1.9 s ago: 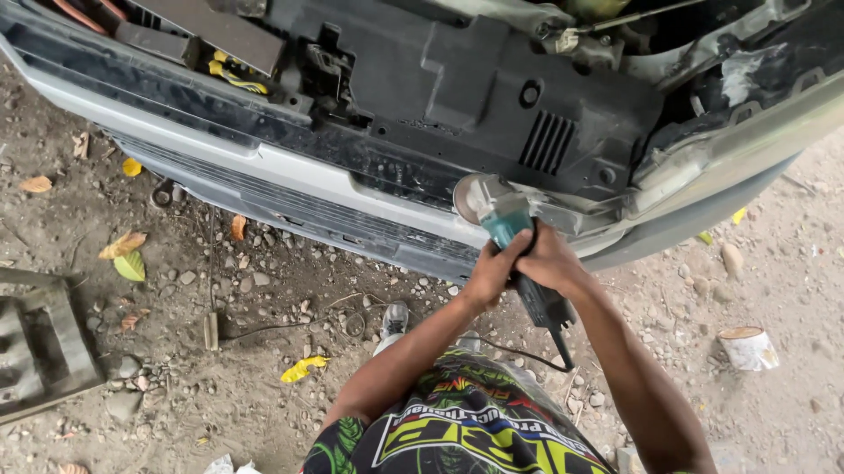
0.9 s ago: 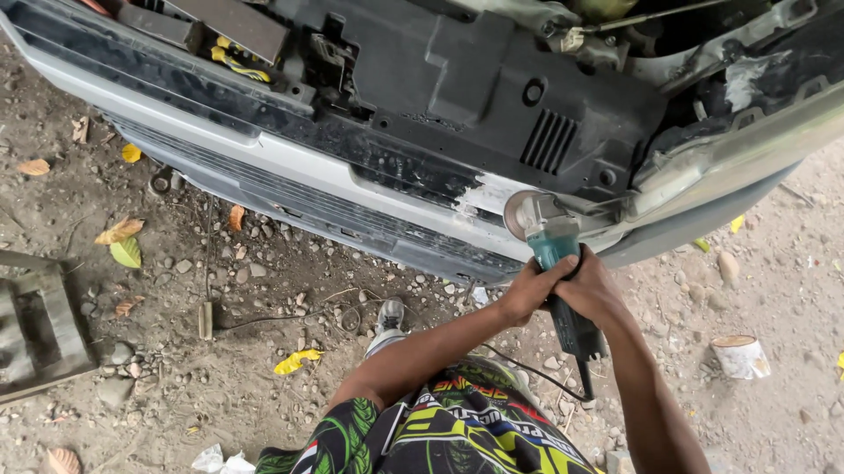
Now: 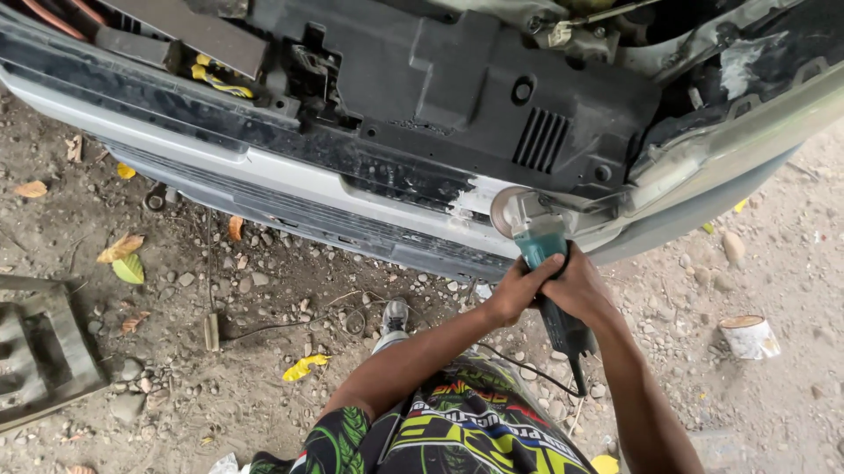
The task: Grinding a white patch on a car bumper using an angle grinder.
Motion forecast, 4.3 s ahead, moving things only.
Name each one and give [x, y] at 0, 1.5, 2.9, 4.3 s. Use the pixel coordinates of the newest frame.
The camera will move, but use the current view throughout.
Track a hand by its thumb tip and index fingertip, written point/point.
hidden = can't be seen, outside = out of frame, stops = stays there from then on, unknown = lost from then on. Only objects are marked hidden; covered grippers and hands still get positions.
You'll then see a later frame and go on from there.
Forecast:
teal and black angle grinder: [546, 255] [568, 268] [560, 287] [522, 276]
left hand: [554, 258]/[557, 261] [577, 272]/[573, 272] [540, 299]/[527, 289] [521, 282]/[522, 286]
right hand: [543, 280]/[552, 249] [557, 294]/[568, 268] [538, 307]/[560, 284] [502, 296]/[528, 274]

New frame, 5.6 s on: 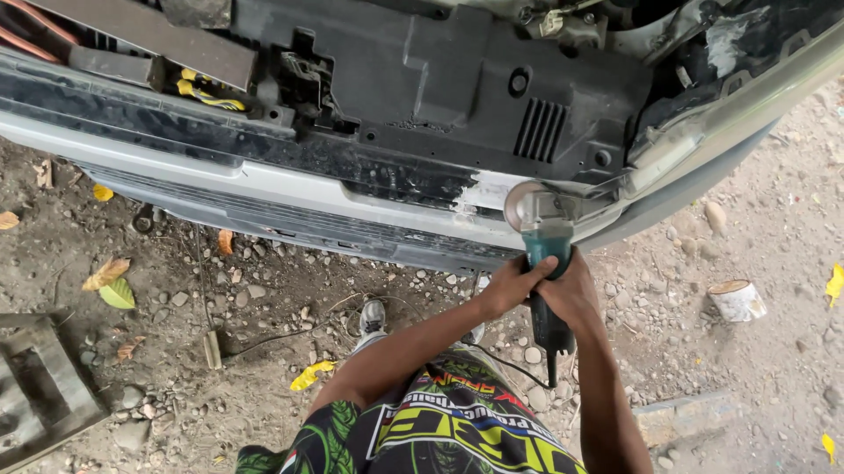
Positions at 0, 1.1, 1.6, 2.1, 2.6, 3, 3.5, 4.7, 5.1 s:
teal and black angle grinder: [549, 255] [537, 251] [557, 264] [506, 251] [470, 254] [502, 252] [449, 239] [492, 230] [454, 237]
left hand: [550, 260]/[547, 269] [538, 254]/[536, 270] [563, 267]/[559, 278] [510, 262]/[503, 263] [473, 266]/[463, 250] [505, 268]/[484, 254] [456, 263]/[439, 250] [461, 281]/[462, 258] [425, 292]/[432, 258]
right hand: [532, 277]/[551, 252] [525, 271]/[539, 246] [543, 281]/[562, 260] [494, 272]/[514, 247] [454, 269]/[475, 245] [489, 265]/[505, 245] [441, 254]/[452, 236] [487, 233]/[477, 226] [444, 239]/[447, 232]

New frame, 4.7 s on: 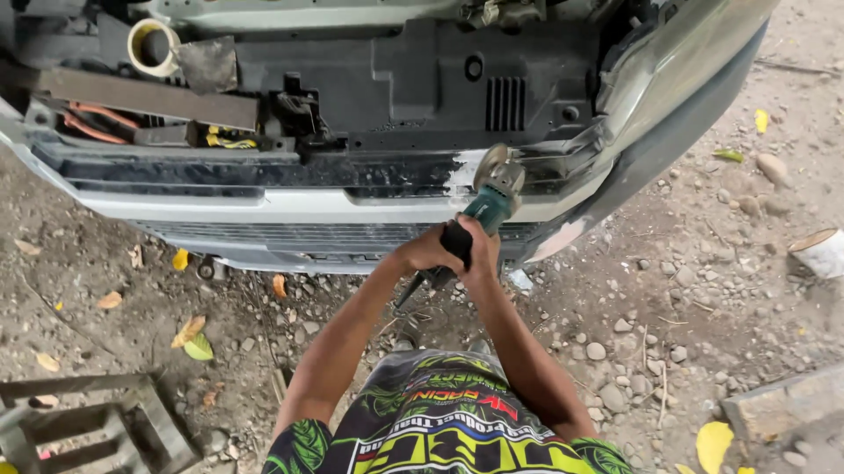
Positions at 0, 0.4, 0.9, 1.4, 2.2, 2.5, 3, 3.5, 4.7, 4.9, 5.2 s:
teal and black angle grinder: [479, 216] [445, 231] [467, 238] [452, 232] [455, 222] [454, 220] [426, 217] [432, 214] [437, 208] [453, 212] [452, 218]
left hand: [460, 270]/[462, 251] [427, 286]/[435, 257] [442, 287]/[439, 254] [424, 271]/[433, 231] [418, 263]/[435, 209] [419, 259]/[435, 211] [395, 260]/[397, 225] [400, 258]/[409, 208] [407, 244]/[403, 211] [418, 251]/[416, 213] [417, 255]/[416, 217]
right hand: [469, 218]/[463, 215] [430, 232]/[437, 227] [460, 237]/[444, 228] [470, 229]/[453, 212] [470, 221]/[455, 207] [466, 218]/[446, 203] [436, 213]/[419, 204] [443, 212]/[428, 200] [447, 214]/[428, 192] [464, 219]/[440, 196] [466, 222]/[441, 201]

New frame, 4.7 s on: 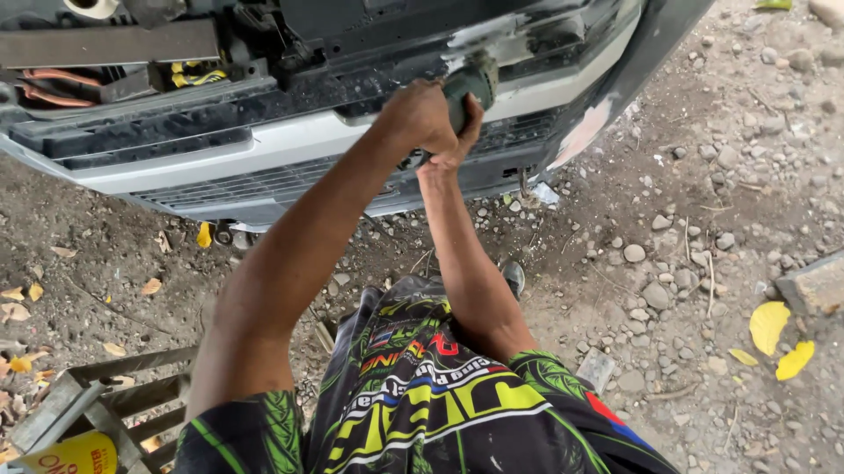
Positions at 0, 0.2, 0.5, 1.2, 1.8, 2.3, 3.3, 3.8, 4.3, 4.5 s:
teal and black angle grinder: [462, 97] [481, 98] [481, 106] [513, 130] [567, 150] [557, 148] [527, 192] [554, 201] [528, 193] [528, 193]
left hand: [436, 145]/[424, 111] [448, 149]/[439, 109] [449, 153]/[439, 114] [494, 203]/[479, 178] [550, 150]/[570, 164] [533, 150]/[570, 162] [511, 190]/[536, 203] [538, 194]/[567, 213] [513, 192]/[539, 205] [511, 190]/[538, 204]
right hand: [474, 102]/[448, 81] [495, 103]/[463, 81] [497, 109]/[465, 89] [521, 141]/[507, 131] [554, 158]/[565, 147] [541, 171]/[561, 151] [519, 208]/[528, 184] [538, 215]/[558, 194] [519, 211]/[533, 186] [519, 210]/[532, 185]

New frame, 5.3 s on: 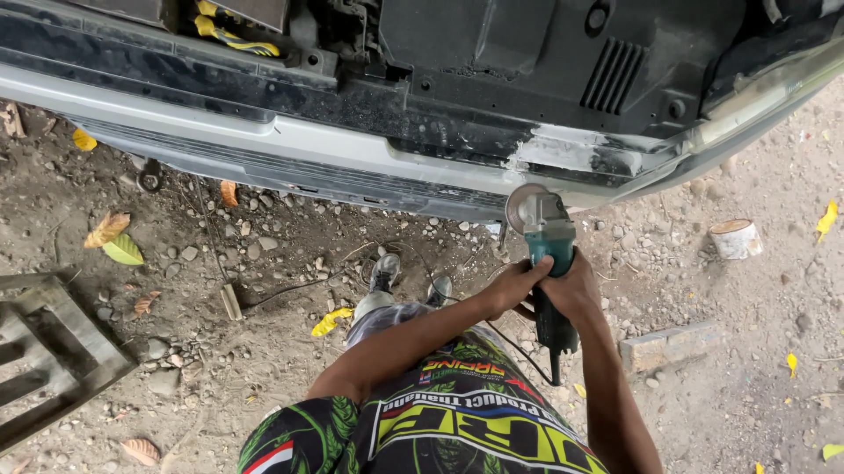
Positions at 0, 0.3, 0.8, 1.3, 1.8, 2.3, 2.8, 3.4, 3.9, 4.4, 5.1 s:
teal and black angle grinder: [551, 261] [539, 251] [535, 247] [547, 258] [529, 248] [536, 246] [547, 260] [542, 248] [539, 246] [547, 249] [529, 247]
left hand: [547, 257]/[545, 273] [534, 253]/[534, 258] [529, 247]/[526, 252] [541, 259]/[540, 265] [521, 250]/[526, 256] [528, 246]/[529, 251] [542, 259]/[538, 263] [537, 247]/[539, 257] [536, 240]/[537, 257] [543, 244]/[546, 261] [523, 248]/[526, 254]
right hand: [537, 271]/[553, 253] [527, 266]/[542, 245] [520, 265]/[537, 242] [531, 271]/[548, 252] [516, 265]/[533, 241] [520, 264]/[539, 240] [530, 271]/[550, 252] [527, 264]/[546, 243] [529, 258]/[537, 242] [534, 264]/[549, 247] [515, 263]/[534, 240]

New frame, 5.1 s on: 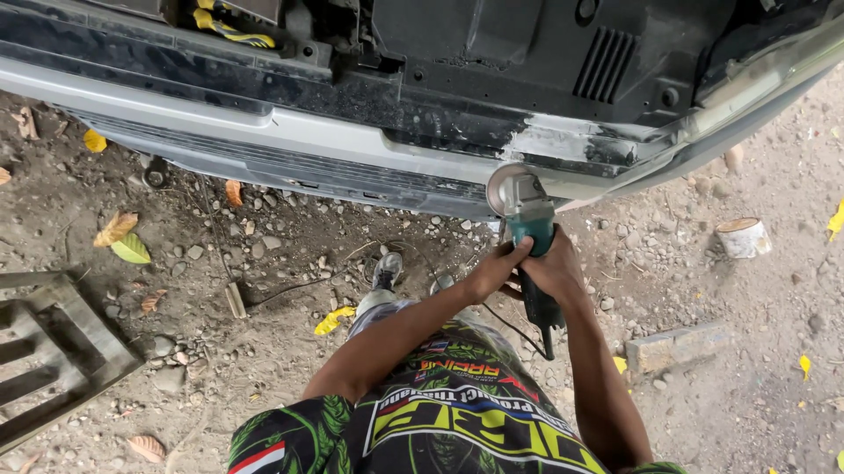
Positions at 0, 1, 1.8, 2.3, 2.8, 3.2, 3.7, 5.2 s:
teal and black angle grinder: [533, 240] [536, 250] [473, 244] [482, 244] [472, 244] [478, 244] [467, 242] [484, 246]
left hand: [526, 240]/[530, 248] [532, 252]/[530, 259] [475, 260]/[467, 242] [483, 261]/[466, 236] [479, 259]/[460, 234] [480, 260]/[463, 238] [475, 260]/[457, 239] [483, 252]/[473, 240]
right hand: [519, 254]/[537, 232] [520, 261]/[541, 245] [458, 259]/[479, 235] [462, 249]/[481, 233] [460, 250]/[480, 233] [463, 250]/[480, 233] [459, 248]/[477, 231] [469, 249]/[492, 231]

